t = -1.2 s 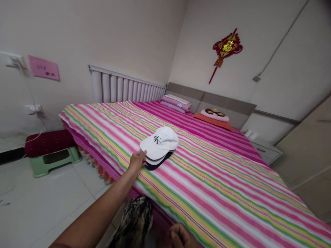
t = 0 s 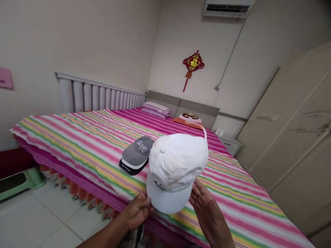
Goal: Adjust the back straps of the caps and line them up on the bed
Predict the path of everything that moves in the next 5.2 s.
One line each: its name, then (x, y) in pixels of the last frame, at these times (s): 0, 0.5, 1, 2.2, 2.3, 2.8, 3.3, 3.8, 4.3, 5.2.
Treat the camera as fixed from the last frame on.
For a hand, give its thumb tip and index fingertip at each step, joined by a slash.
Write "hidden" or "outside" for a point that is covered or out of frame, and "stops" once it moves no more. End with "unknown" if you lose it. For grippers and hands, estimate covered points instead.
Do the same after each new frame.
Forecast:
white CK baseball cap: (176, 170) (182, 231) outside outside outside outside outside outside outside outside
left hand: (153, 200)/(154, 191) (155, 200)/(166, 203) (163, 240)/(172, 234) (188, 233)/(188, 232) (187, 231)/(187, 230) (186, 218)/(185, 220) (189, 220)/(188, 223) (183, 221)/(184, 222) (183, 224)/(183, 224) (185, 225)/(183, 225)
right hand: (211, 195)/(192, 177) (216, 227)/(205, 211) outside outside (210, 247)/outside (201, 231)/(202, 246) (205, 234)/outside (196, 234)/(195, 245) (193, 233)/(192, 242) (192, 232)/(194, 244)

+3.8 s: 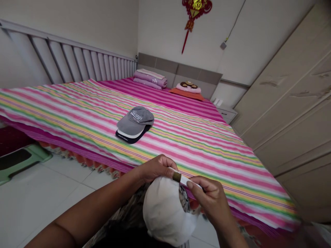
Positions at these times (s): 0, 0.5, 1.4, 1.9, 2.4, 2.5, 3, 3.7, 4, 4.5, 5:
white CK baseball cap: (167, 210) (165, 209) (164, 207) (161, 208) (164, 207) (165, 207) (164, 210) (164, 218) (165, 218) (163, 216) (165, 214)
left hand: (176, 174)/(177, 175) (176, 176)/(176, 176) (178, 176)/(177, 176) (180, 177)/(177, 172) (179, 181)/(177, 171) (179, 181)/(178, 171) (176, 180)/(176, 172) (173, 179)/(173, 171) (175, 180)/(175, 172) (169, 174)/(170, 167) (169, 175)/(170, 169)
right hand: (187, 182)/(186, 189) (185, 181)/(183, 187) (184, 181)/(185, 188) (182, 178)/(185, 189) (185, 173)/(186, 183) (185, 173)/(186, 181) (181, 178)/(182, 187) (179, 179)/(181, 187) (180, 176)/(183, 184) (179, 177)/(178, 184) (178, 176)/(178, 184)

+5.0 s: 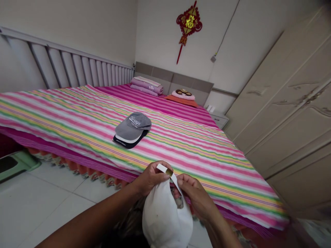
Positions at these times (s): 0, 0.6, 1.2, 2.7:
white CK baseball cap: (166, 214) (166, 216) (168, 218) (173, 221)
left hand: (169, 177)/(170, 171) (170, 181)/(171, 173) (172, 184)/(173, 176) (177, 180)/(173, 184)
right hand: (177, 177)/(177, 185) (179, 180)/(180, 189) (177, 179)/(175, 183) (183, 180)/(184, 186)

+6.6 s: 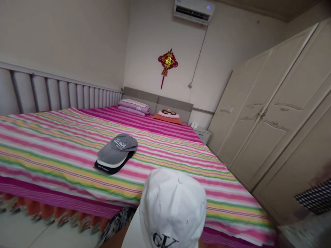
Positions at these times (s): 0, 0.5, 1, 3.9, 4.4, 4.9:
white CK baseball cap: hidden (186, 213) (172, 192) (203, 174) stops
gray baseball cap with white lettering: (118, 149) (118, 149) (118, 149) (117, 147) (138, 127) (154, 209)

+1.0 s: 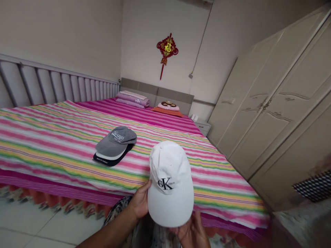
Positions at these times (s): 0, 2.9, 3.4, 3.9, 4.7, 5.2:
white CK baseball cap: (170, 183) (202, 165) stops
gray baseball cap with white lettering: (117, 141) (113, 140) (134, 118) (152, 200) (160, 199) (159, 207)
left hand: (154, 182)/(158, 180) (99, 144)/(102, 144) (127, 133)/(126, 128) (127, 221)/(139, 208) (135, 171)/(155, 169) (136, 183)/(154, 175)

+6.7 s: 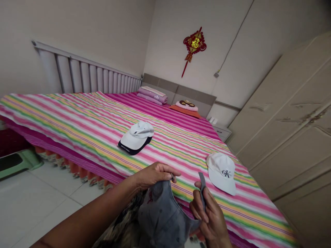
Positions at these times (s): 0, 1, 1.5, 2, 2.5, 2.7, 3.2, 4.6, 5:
gray baseball cap with white lettering: (164, 217) (153, 220) (154, 222) (155, 228) (156, 227) (156, 228) (155, 227) (154, 227) (155, 230)
left hand: (173, 176)/(179, 174) (172, 183)/(181, 170) (172, 185)/(170, 180) (168, 190)/(168, 189) (166, 186)/(168, 184) (167, 186)/(169, 183) (167, 186)/(167, 183) (168, 184)/(169, 186) (171, 186)/(169, 186)
right hand: (204, 187)/(197, 185) (172, 184)/(169, 188) (173, 185)/(173, 189) (170, 186)/(173, 188) (176, 186)/(176, 191) (174, 185)/(174, 190) (171, 186)/(172, 191) (174, 185)/(177, 185) (168, 193)/(169, 188)

